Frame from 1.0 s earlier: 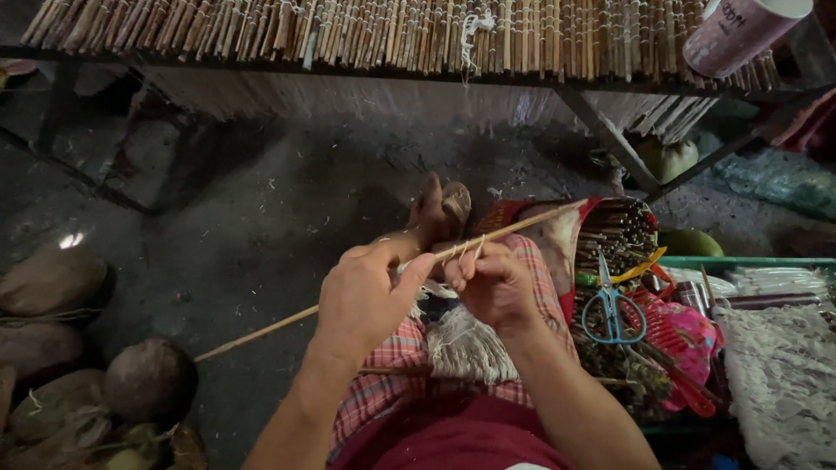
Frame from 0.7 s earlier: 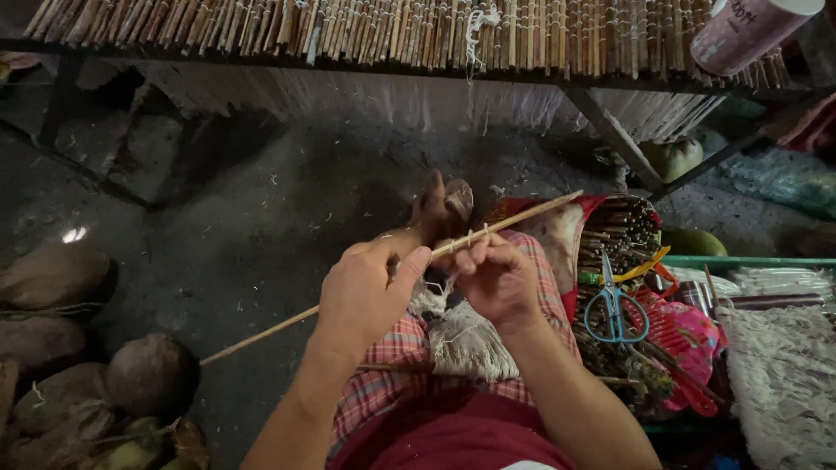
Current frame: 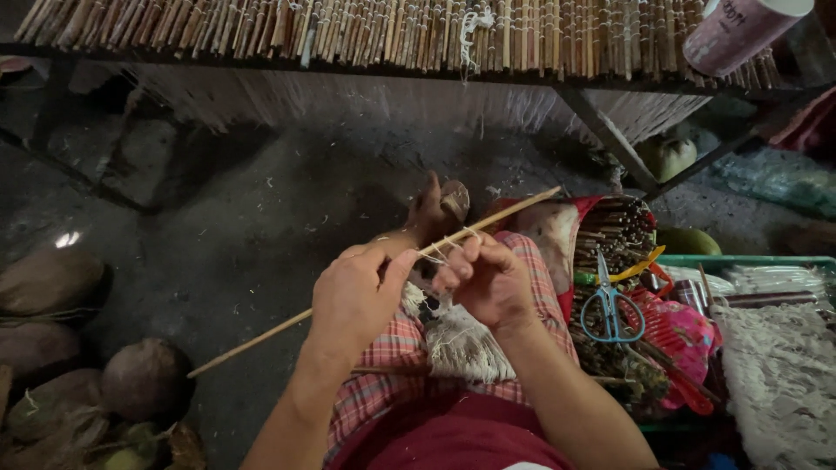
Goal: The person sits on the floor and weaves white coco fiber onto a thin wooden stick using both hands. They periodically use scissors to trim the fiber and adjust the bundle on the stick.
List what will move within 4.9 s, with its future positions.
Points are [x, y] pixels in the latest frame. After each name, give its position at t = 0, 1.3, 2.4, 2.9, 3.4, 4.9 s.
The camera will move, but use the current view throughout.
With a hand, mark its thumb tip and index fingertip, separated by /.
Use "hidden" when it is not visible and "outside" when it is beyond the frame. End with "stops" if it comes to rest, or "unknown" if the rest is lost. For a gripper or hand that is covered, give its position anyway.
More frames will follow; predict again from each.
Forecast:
thin wooden stick: [375, 279] [343, 274] [309, 261] [336, 279] [358, 276] [404, 254]
small bunch of white fiber strands: [413, 298] [405, 282] [374, 276] [399, 286] [412, 279] [399, 284]
left hand: [414, 253]/[393, 260] [392, 254]/[366, 268] [375, 220]/[347, 248] [399, 245]/[373, 270] [406, 254]/[383, 265] [395, 265]/[365, 286]
right hand: [486, 250]/[474, 258] [507, 238]/[499, 245] [457, 251]/[461, 234] [439, 252]/[442, 214] [429, 229]/[434, 251] [433, 254]/[429, 256]

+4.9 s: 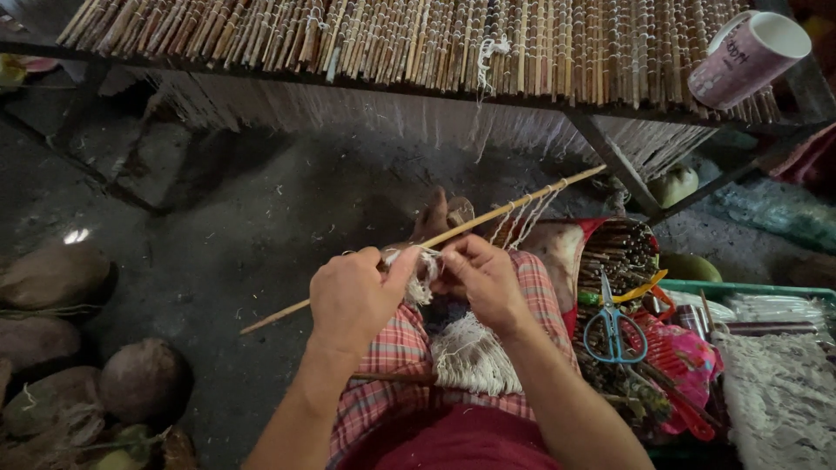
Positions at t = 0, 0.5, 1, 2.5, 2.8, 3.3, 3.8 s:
right hand: [448, 251]/[444, 253] [466, 241]/[469, 241] [439, 260]/[436, 262] [440, 259]/[447, 260] [433, 269]/[432, 269] [440, 262]/[435, 274] [445, 258]/[440, 270]

